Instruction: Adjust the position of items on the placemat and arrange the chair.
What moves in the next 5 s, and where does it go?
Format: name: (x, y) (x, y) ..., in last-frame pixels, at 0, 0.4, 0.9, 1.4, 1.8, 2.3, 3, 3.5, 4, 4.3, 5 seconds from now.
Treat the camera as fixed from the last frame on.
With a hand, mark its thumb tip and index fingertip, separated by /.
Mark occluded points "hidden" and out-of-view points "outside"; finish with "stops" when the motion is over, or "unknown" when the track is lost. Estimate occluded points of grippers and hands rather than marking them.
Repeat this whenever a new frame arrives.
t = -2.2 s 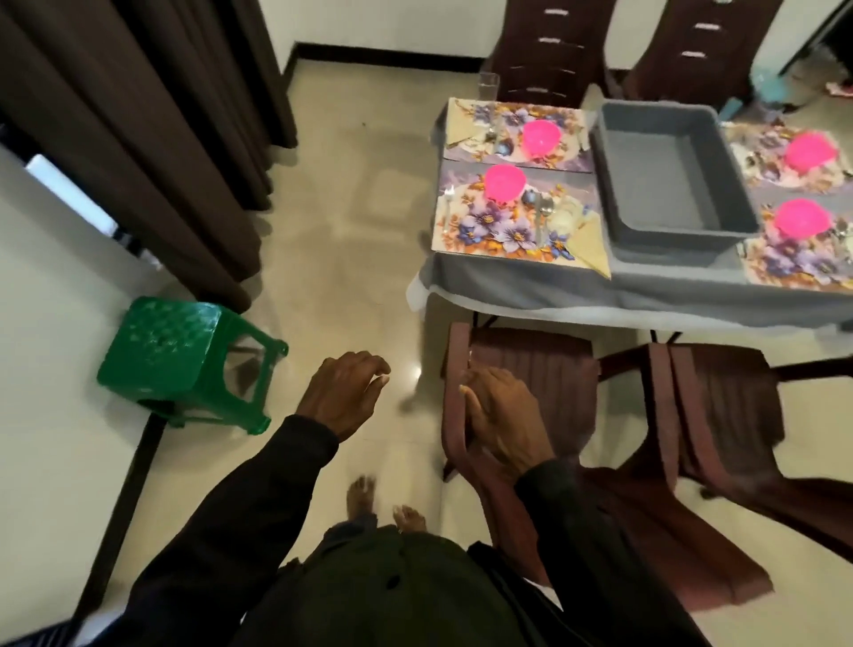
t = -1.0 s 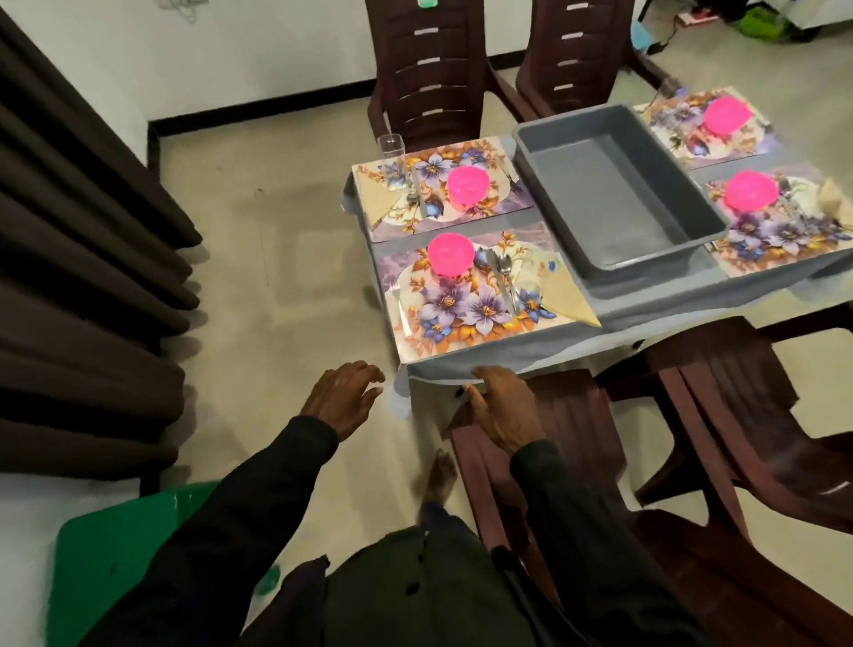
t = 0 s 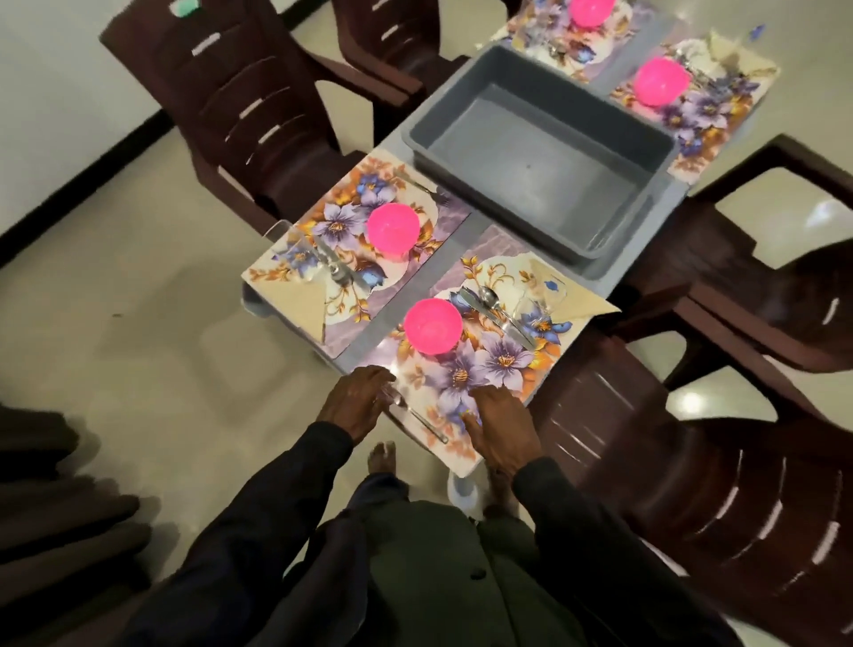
pink plastic bowl: (433, 326) (433, 326) (433, 326) (433, 326) (433, 326) (433, 326) (433, 326) (433, 326) (437, 329) (428, 331) (438, 348)
steel fork: (418, 418) (418, 418) (418, 418) (418, 418) (418, 418) (410, 409) (405, 406) (413, 414) stops
left hand: (379, 404)/(388, 385) (357, 403)/(379, 366) (365, 389)/(389, 363) (344, 404)/(373, 381) (336, 409)/(370, 387) (353, 401)/(379, 376) (360, 392)/(379, 372) (415, 360)/(417, 306) (429, 363)/(446, 311) (422, 368)/(438, 316) (434, 385)/(447, 323)
right hand: (466, 419)/(474, 400) (412, 456)/(446, 406) (424, 451)/(445, 398) (428, 453)/(454, 399) (429, 448)/(453, 397) (422, 436)/(438, 415) (432, 438)/(429, 433) (467, 404)/(478, 387) (506, 380)/(511, 362) (507, 370)/(514, 352) (511, 366)/(519, 352)

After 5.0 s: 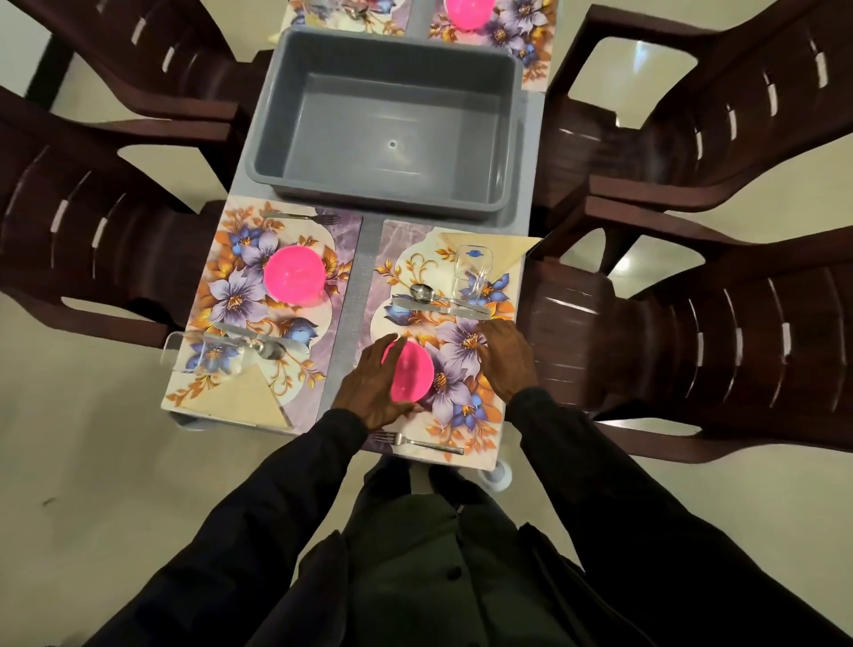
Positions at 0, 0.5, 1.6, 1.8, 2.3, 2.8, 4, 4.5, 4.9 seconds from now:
left hand: (423, 410)/(402, 343) (427, 411)/(408, 343) (406, 334)/(399, 312) (407, 333)/(400, 309) (418, 320)/(412, 284) (418, 322)/(409, 298) (409, 320)/(406, 293) (416, 309)/(415, 280) (410, 278)/(423, 255)
right hand: (481, 346)/(481, 329) (485, 337)/(474, 322) (482, 338)/(470, 324) (482, 338)/(471, 321) (482, 309)/(480, 299) (475, 317)/(478, 306) (461, 295)/(472, 269) (466, 307)/(480, 270) (506, 276)/(500, 252)

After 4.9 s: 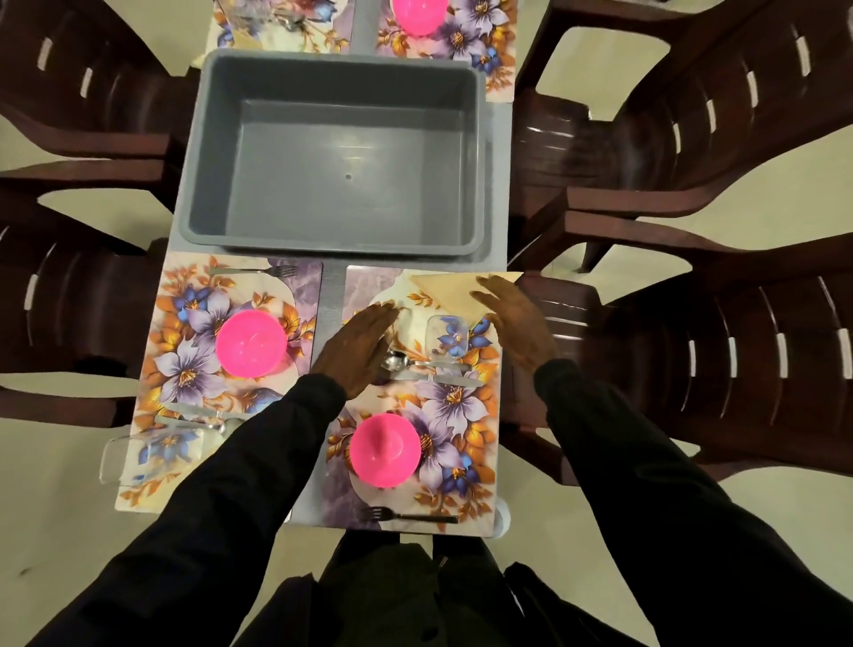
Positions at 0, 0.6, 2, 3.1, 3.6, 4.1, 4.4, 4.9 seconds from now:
folded beige napkin: (160, 499) (160, 499) (160, 499) (160, 499) (160, 499) (201, 489) stops
left hand: (382, 339)/(393, 309) (402, 317)/(414, 293) (364, 392)/(367, 366) (110, 546)/(120, 509) (80, 526)/(64, 483) (134, 514)/(133, 457) stops
right hand: (487, 320)/(478, 295) (465, 327)/(457, 304) (488, 368)/(488, 361) (270, 483)/(269, 464) (237, 524)/(254, 475) (249, 530)/(255, 478) (249, 534)/(257, 482) (250, 523)/(249, 482)

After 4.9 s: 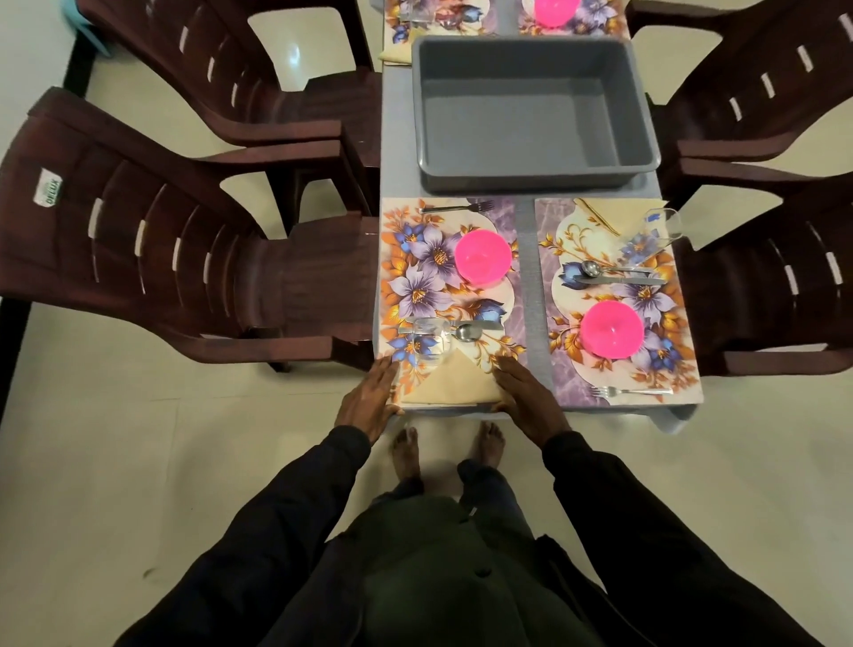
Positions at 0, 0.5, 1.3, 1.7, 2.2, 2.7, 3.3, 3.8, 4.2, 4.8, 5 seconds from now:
steel table knife: (457, 324) (457, 324) (452, 322) (448, 312) (449, 310) (456, 306) stops
steel spoon: (456, 332) (456, 332) (456, 332) (456, 332) (456, 332) (456, 334) (462, 322) (461, 316) (472, 317) stops
clear drinking glass: (428, 339) (428, 339) (428, 339) (428, 339) (428, 339) (428, 339) (428, 339) (427, 338) (436, 331) (454, 322) (456, 322)
left hand: (395, 414)/(394, 363) (406, 391)/(397, 343) (381, 358)/(406, 317) (403, 343)/(401, 311) (403, 349)/(405, 314) (390, 358)/(399, 317) (411, 369)/(408, 324) (415, 369)/(405, 322) (436, 357)/(428, 322) (453, 347)/(444, 309) (452, 348)/(444, 307)
right hand: (498, 409)/(494, 372) (483, 385)/(491, 363) (494, 331)/(491, 329) (484, 320)/(485, 309) (481, 318)/(482, 308) (476, 329)/(473, 319) (476, 325)/(479, 321) (483, 335)/(484, 321) (471, 405)/(463, 390) stops

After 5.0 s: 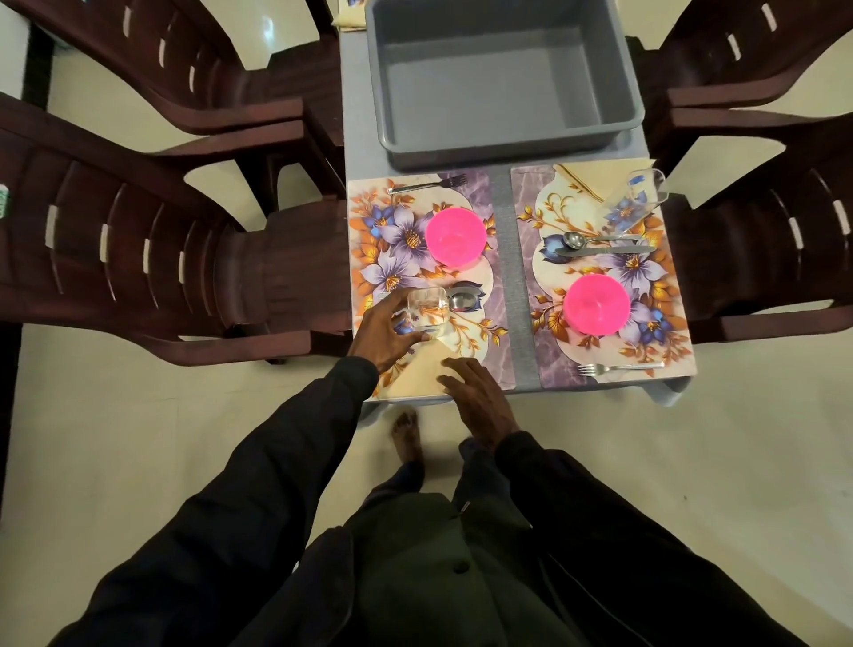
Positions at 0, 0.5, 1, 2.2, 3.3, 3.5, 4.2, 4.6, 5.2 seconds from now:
left hand: (426, 336)/(416, 294) (423, 338)/(412, 294) (388, 381)/(386, 351) (378, 375)/(381, 348) (361, 275)/(362, 252) (365, 268)/(365, 254) (347, 332)/(345, 306) (322, 377)/(323, 353) (256, 357)/(260, 336)
right hand: (455, 392)/(442, 379) (453, 392)/(442, 379) (494, 374)/(492, 364) (480, 368)/(477, 353) (461, 176)/(455, 175) (459, 178)/(455, 181) (502, 221)/(500, 209) (503, 305)/(499, 289) (376, 291)/(371, 276)

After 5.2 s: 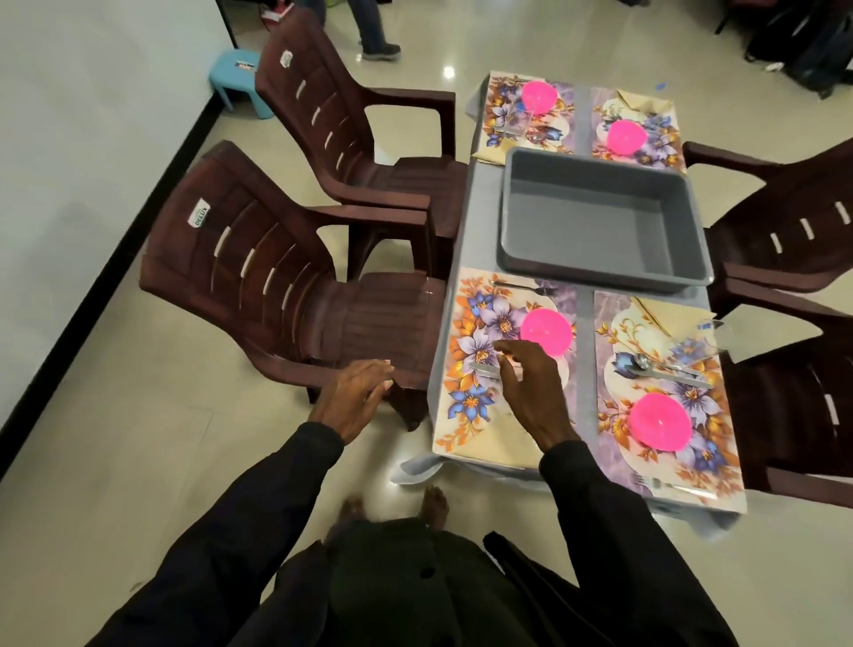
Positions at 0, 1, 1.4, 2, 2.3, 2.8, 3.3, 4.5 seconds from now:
left hand: (385, 386)/(389, 369) (205, 263)/(216, 253) (194, 217)/(202, 208) (151, 132)/(164, 126) (143, 84)/(157, 81) (219, 17)/(228, 19) outside outside
right hand: (503, 358)/(500, 345) (286, 294)/(288, 284) (257, 244)/(258, 235) (188, 163)/(192, 159) (184, 118)/(190, 116) (260, 63)/(269, 61) (304, 24)/(311, 25) outside

